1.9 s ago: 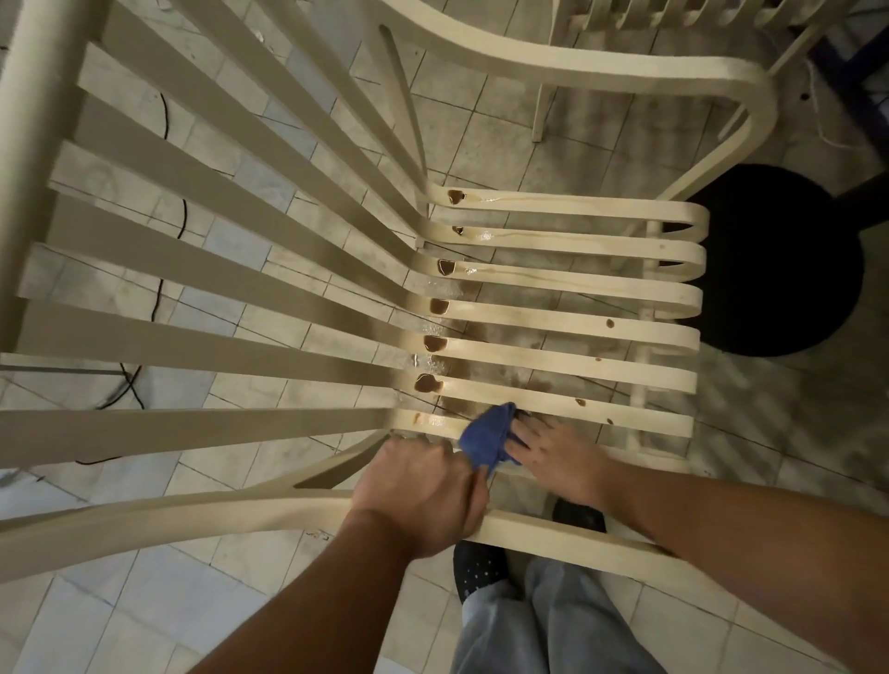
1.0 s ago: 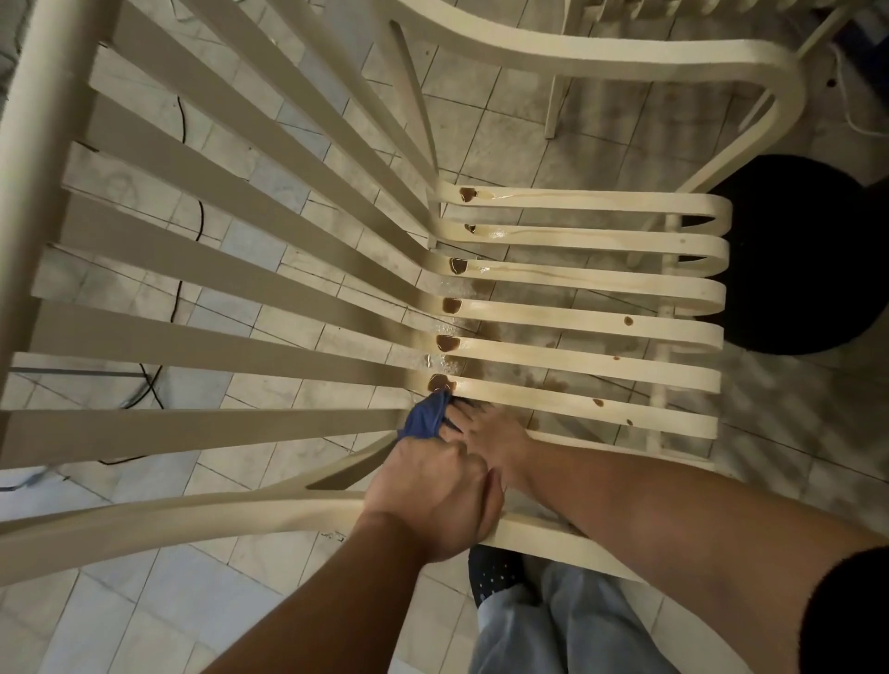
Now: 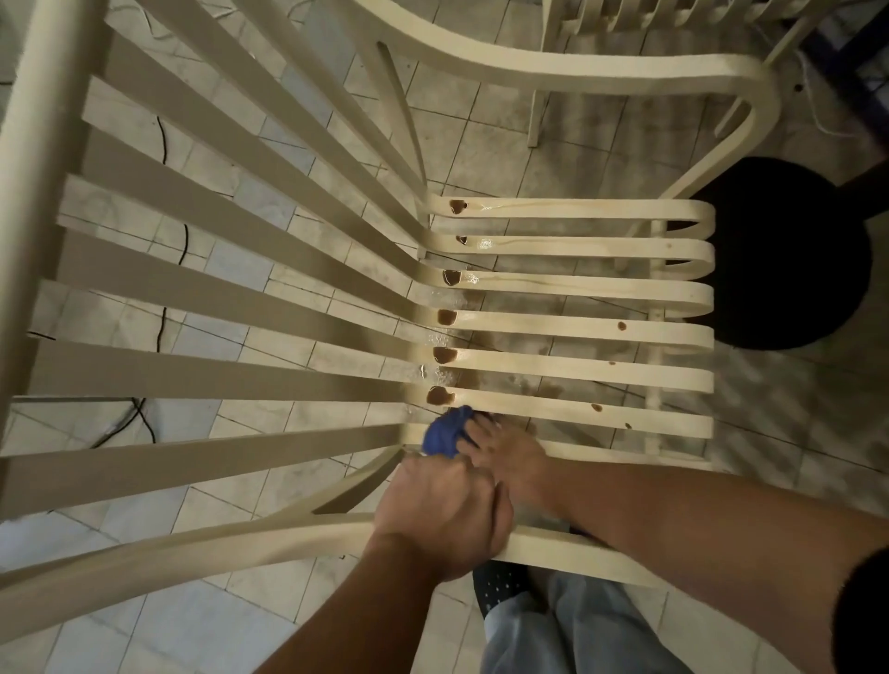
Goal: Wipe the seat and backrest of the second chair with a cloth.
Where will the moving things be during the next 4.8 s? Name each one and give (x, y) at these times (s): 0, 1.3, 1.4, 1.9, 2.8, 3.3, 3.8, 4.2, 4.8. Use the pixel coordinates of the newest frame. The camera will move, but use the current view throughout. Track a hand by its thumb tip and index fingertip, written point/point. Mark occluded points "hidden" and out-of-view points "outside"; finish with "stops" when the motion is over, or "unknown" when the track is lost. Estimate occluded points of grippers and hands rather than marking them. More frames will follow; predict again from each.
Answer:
blue cloth: (450, 431) (425, 432) (421, 432) (581, 465) (745, 418) outside (761, 396) (638, 411) (617, 421)
left hand: (500, 488)/(461, 512) (500, 489)/(462, 511) (500, 488)/(464, 510) (512, 484)/(466, 507) (507, 488)/(457, 517) (498, 493)/(451, 522) (505, 490)/(459, 514) (503, 488)/(463, 515) (513, 482)/(470, 494)
right hand: (484, 470)/(477, 457) (466, 505)/(469, 484) (459, 512)/(457, 476) (628, 476)/(600, 440) (808, 445)/(790, 413) outside (747, 401)/(758, 366) (634, 421)/(633, 404) (564, 425)/(569, 398)

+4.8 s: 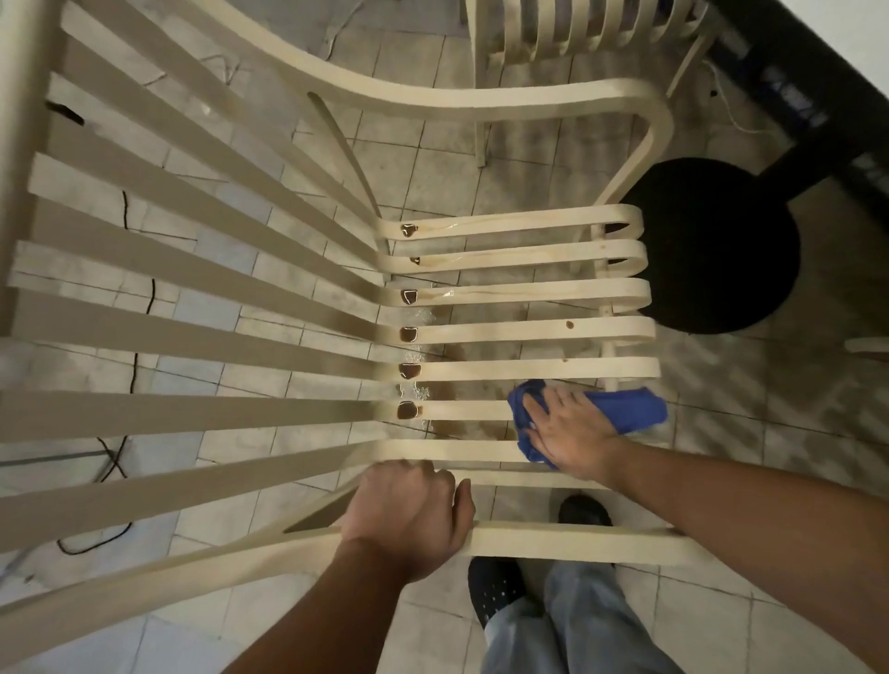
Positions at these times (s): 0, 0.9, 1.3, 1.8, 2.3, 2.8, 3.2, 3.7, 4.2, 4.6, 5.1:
blue cloth: (576, 414) (565, 418) (596, 414) (480, 415) (613, 416) (485, 415) (481, 418) (560, 416) (431, 418) (570, 419) (412, 418)
left hand: (472, 480)/(438, 497) (473, 475)/(441, 500) (473, 476)/(441, 500) (464, 485)/(428, 515) (473, 475)/(439, 505) (465, 486)/(429, 519) (466, 487)/(429, 520) (470, 475)/(435, 510) (462, 497)/(424, 521) (471, 473)/(435, 506) (465, 492)/(432, 515)
right hand: (526, 424)/(532, 398) (527, 426)/(534, 395) (571, 432)/(592, 410) (425, 429)/(428, 393) (578, 426)/(591, 401) (435, 424)/(436, 392) (462, 426)/(467, 394) (514, 416)/(530, 399) (406, 410)/(419, 396) (536, 419)/(548, 397) (387, 409)/(398, 398)

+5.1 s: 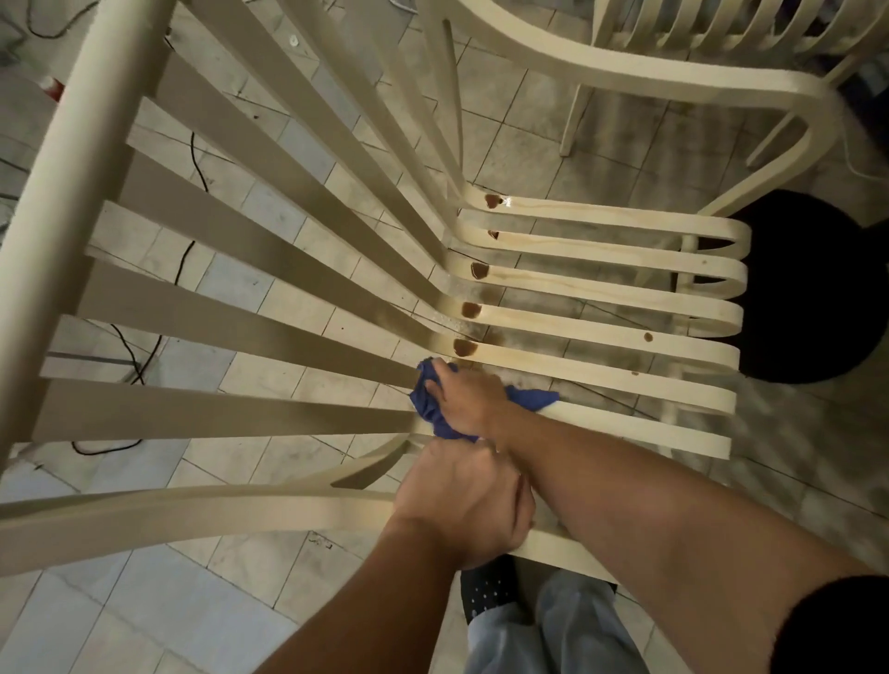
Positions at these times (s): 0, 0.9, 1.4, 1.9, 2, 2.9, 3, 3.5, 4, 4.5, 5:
blue cloth: (456, 397) (666, 455) (612, 441) (477, 403) (463, 395) (439, 400) (442, 403) (533, 425) (644, 414) (694, 399) (668, 393)
left hand: (522, 487)/(488, 505) (539, 474)/(492, 479) (542, 477)/(490, 479) (534, 478)/(491, 497) (532, 479)/(496, 497) (531, 476)/(484, 498) (530, 477)/(484, 499) (534, 479)/(489, 501) (541, 477)/(496, 492) (538, 478)/(494, 488) (534, 476)/(491, 487)
right hand: (433, 382)/(444, 374) (651, 437)/(655, 423) (562, 414)/(580, 421) (433, 391)/(437, 371) (418, 389)/(422, 366) (428, 390)/(434, 388) (433, 391)/(443, 387) (521, 409)/(531, 404) (667, 411)/(647, 385) (703, 417)/(704, 383) (661, 419)/(656, 392)

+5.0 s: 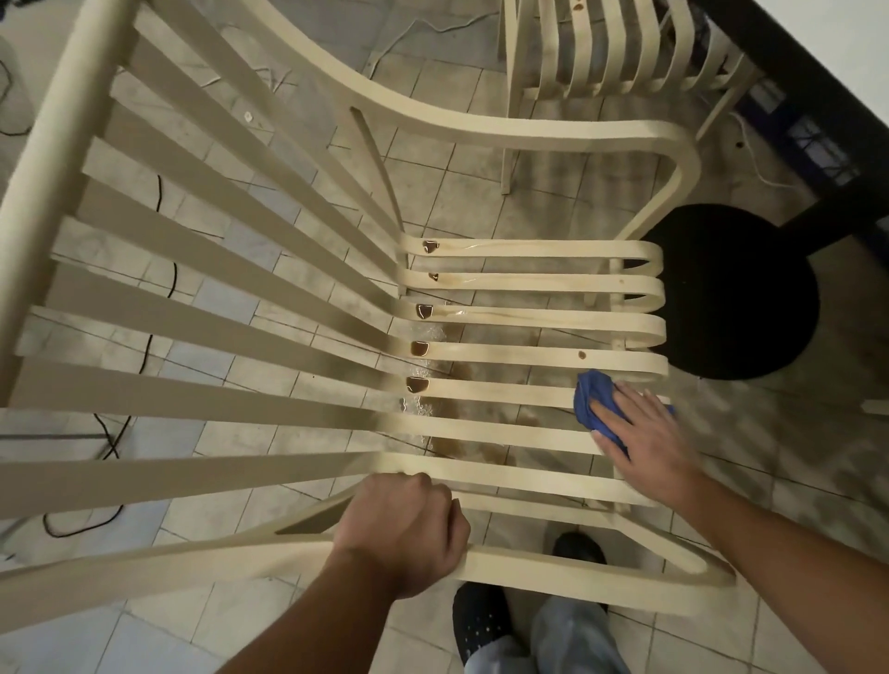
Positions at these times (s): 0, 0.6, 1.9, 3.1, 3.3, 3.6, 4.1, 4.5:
blue cloth: (606, 406) (532, 397) (567, 398) (551, 399) (494, 393) (426, 391) (586, 403) (496, 396)
right hand: (601, 431)/(598, 406) (524, 424)/(521, 397) (563, 414)/(561, 388) (548, 410)/(547, 385) (493, 409)/(489, 388) (434, 410)/(428, 391) (587, 415)/(584, 394) (494, 408)/(489, 391)

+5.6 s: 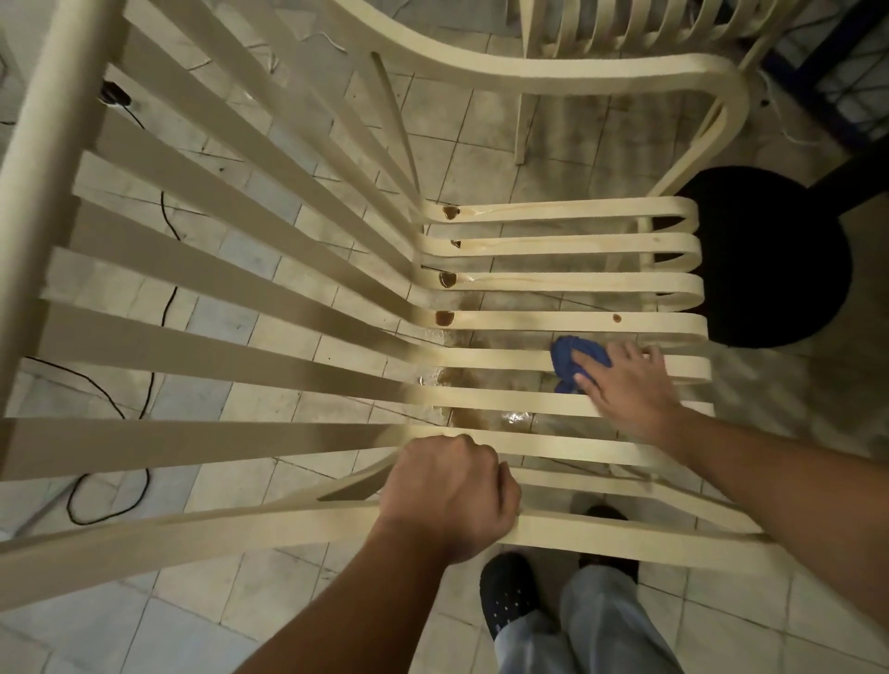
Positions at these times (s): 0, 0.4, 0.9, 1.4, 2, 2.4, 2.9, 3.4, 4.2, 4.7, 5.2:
blue cloth: (579, 361) (444, 354) (502, 360) (657, 370) (677, 322) (659, 317) (577, 327) (640, 324) (570, 329) (561, 320) (632, 324)
right hand: (583, 372)/(583, 354) (457, 376)/(444, 354) (531, 394)/(511, 372) (676, 354)/(663, 335) (673, 332)/(674, 330) (650, 344)/(652, 323) (507, 350)/(525, 310) (611, 346)/(608, 313) (512, 345)/(534, 310) (544, 353)/(542, 315) (590, 346)/(600, 310)

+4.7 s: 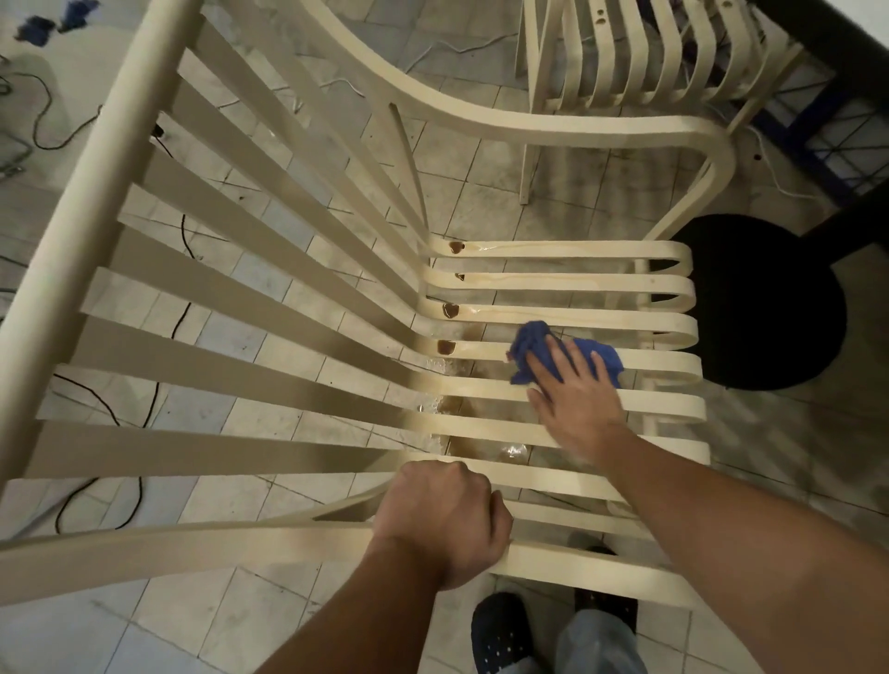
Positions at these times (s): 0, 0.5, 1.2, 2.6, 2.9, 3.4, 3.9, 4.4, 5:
blue cloth: (560, 356) (628, 362) (500, 356) (536, 356) (639, 361) (482, 353) (619, 360) (453, 352) (433, 382)
right hand: (542, 387)/(542, 350) (587, 382)/(598, 348) (457, 379)/(469, 344) (529, 388)/(524, 354) (604, 393)/(613, 357) (438, 388)/(451, 348) (597, 399)/(599, 367) (415, 387)/(429, 350) (453, 401)/(438, 404)

